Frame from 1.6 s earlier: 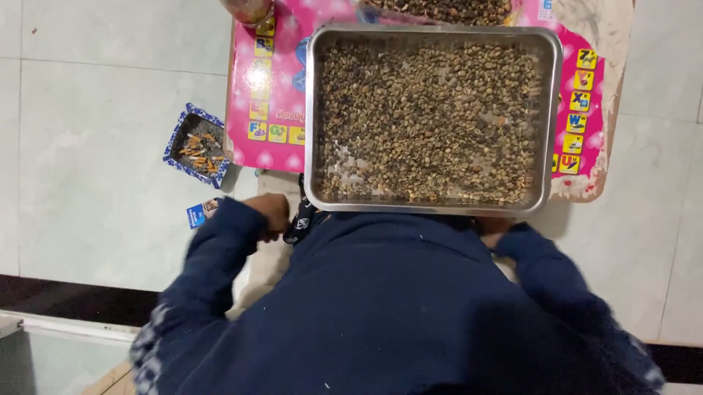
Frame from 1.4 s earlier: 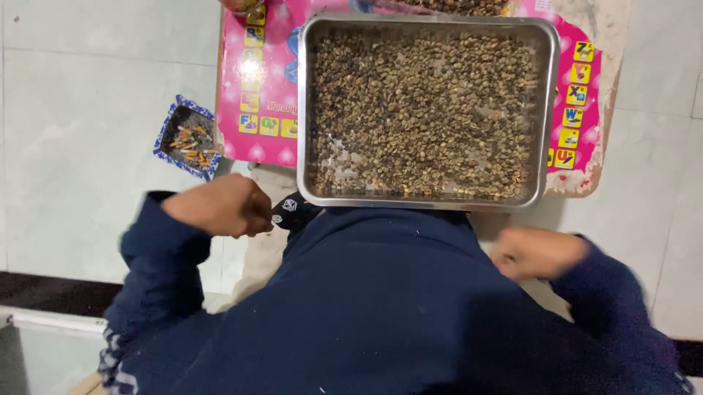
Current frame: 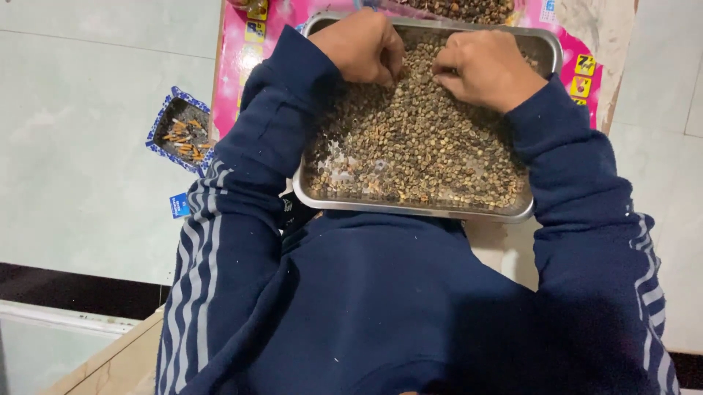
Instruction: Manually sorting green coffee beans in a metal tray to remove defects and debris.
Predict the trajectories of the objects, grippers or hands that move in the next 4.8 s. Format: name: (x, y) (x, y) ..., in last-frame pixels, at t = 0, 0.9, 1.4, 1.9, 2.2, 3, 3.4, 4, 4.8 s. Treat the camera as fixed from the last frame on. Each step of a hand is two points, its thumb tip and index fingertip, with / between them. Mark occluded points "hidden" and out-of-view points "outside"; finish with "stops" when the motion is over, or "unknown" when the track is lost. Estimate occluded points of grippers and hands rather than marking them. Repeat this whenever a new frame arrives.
left hand: (384, 82)/(392, 73) (409, 44)/(405, 45) (401, 65)/(405, 63) (408, 49)/(415, 58) (408, 94)/(421, 90) (399, 87)/(412, 80) (399, 85)/(416, 80) (410, 84)/(413, 85) (417, 98)/(427, 92)
right hand: (445, 72)/(443, 67) (460, 89)/(453, 81) (454, 102)/(448, 91) (480, 56)/(467, 51) (453, 68)/(449, 58) (447, 74)/(448, 69) (455, 88)/(446, 83) (470, 102)/(460, 91) (456, 83)/(445, 76)

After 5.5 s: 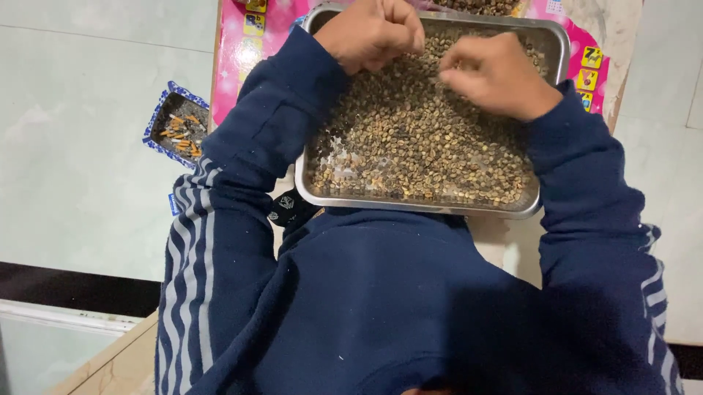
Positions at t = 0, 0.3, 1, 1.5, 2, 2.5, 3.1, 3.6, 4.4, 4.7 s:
left hand: (413, 47)/(417, 48) (413, 68)/(419, 75) (420, 93)/(423, 92) (415, 71)/(420, 75) (421, 73)/(420, 72) (426, 81)/(425, 77) (419, 98)/(416, 93) (418, 72)/(421, 73) (418, 87)/(410, 92) outside/(401, 15)
right hand: (452, 72)/(452, 71) (501, 35)/(499, 35) (475, 43)/(471, 33) (467, 64)/(468, 59) (471, 54)/(471, 58) (458, 68)/(459, 64) (444, 85)/(441, 77) (449, 71)/(455, 83) (447, 47)/(461, 67) (452, 44)/(485, 70)

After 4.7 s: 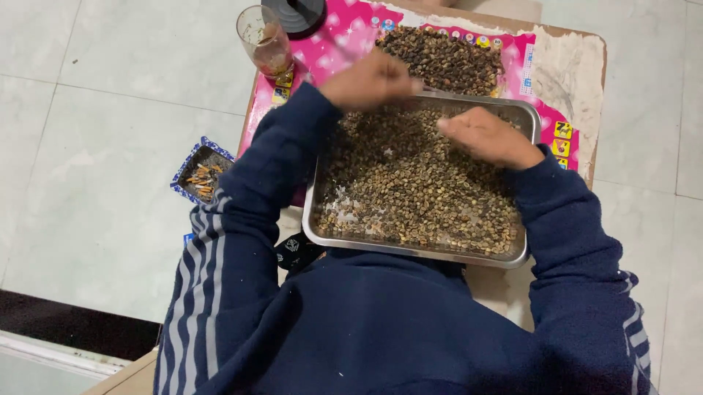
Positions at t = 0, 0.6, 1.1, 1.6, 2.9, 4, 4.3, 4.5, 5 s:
clear plastic container of dark coffee beans: (440, 60) (440, 60) (432, 60) (433, 60) (434, 66) (433, 75) stops
left hand: (419, 87)/(401, 101) (407, 85)/(417, 80) (377, 89)/(379, 85) (375, 85)/(381, 86) (394, 77)/(374, 77) (349, 139)/(351, 127) (362, 134)/(367, 121) (390, 152)/(406, 141) (366, 237)/(375, 232)
right hand: (442, 125)/(470, 146) (475, 55)/(495, 83) (458, 105)/(466, 95) (467, 107)/(472, 99) (460, 118)/(474, 107) (506, 165)/(515, 142) (479, 173)/(500, 147) (443, 166)/(439, 141) (454, 229)/(445, 219)

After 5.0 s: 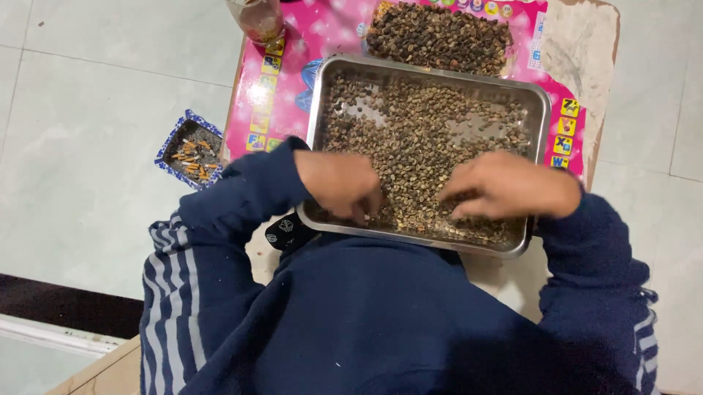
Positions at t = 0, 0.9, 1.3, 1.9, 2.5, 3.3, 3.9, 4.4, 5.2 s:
left hand: (362, 218)/(371, 212) (385, 101)/(394, 100) (401, 108)/(404, 105) (362, 119)/(370, 111) (388, 100)/(396, 96) (397, 105)/(397, 106) (378, 92)/(388, 88) (386, 103)/(392, 100) (387, 89)/(390, 87)
right hand: (454, 208)/(444, 198) (448, 110)/(440, 100) (443, 131)/(440, 114) (413, 115)/(416, 112) (460, 89)/(443, 89) (437, 111)/(434, 103) (440, 105)/(443, 107) (439, 109)/(441, 105) (429, 111)/(424, 108)

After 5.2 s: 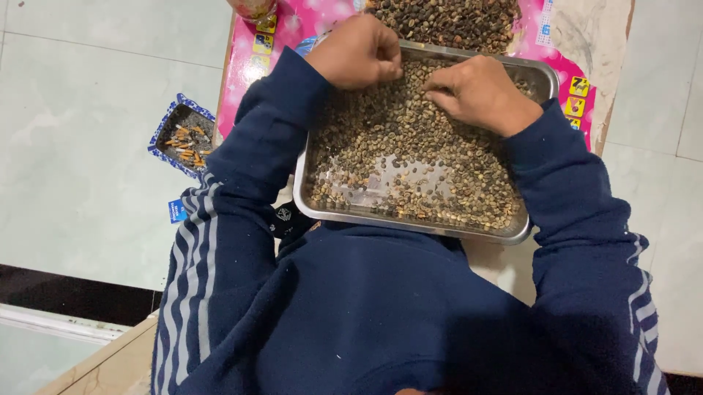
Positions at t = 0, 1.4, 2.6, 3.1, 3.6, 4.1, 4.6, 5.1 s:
left hand: (391, 69)/(393, 68) (390, 75)/(395, 75) (402, 70)/(396, 73) (400, 106)/(393, 109) (410, 98)/(412, 95) (413, 70)/(411, 78) (409, 107)/(406, 106) (432, 97)/(416, 112)
right hand: (435, 93)/(430, 89) (422, 135)/(428, 133) (436, 121)/(436, 112) (443, 85)/(442, 102) (441, 96)/(438, 87) (453, 80)/(456, 79) (432, 110)/(431, 102) (479, 71)/(472, 81)

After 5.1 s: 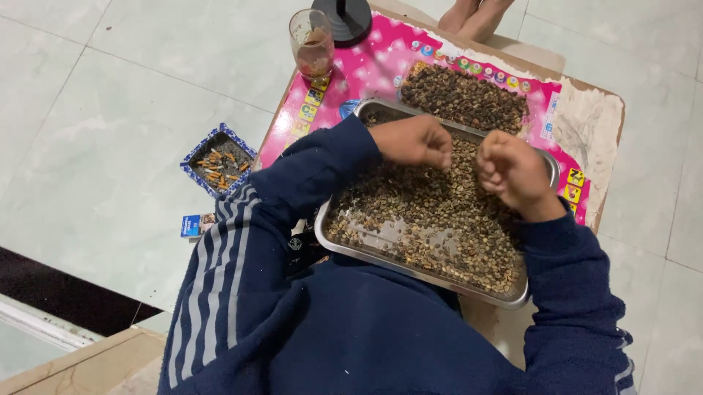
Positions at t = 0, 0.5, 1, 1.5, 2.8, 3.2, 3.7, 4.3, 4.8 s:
left hand: (452, 161)/(436, 171) (445, 160)/(427, 164) (428, 173)/(424, 165) (428, 166)/(423, 165) (434, 154)/(411, 159) (430, 158)/(417, 156) (428, 168)/(422, 165) stops
right hand: (493, 147)/(486, 154) (446, 175)/(446, 161) (449, 165)/(454, 164) (446, 167)/(457, 168) (440, 175)/(447, 164) (440, 171)/(445, 162) (450, 172)/(450, 169) (446, 173)/(450, 169) (459, 142)/(462, 152)

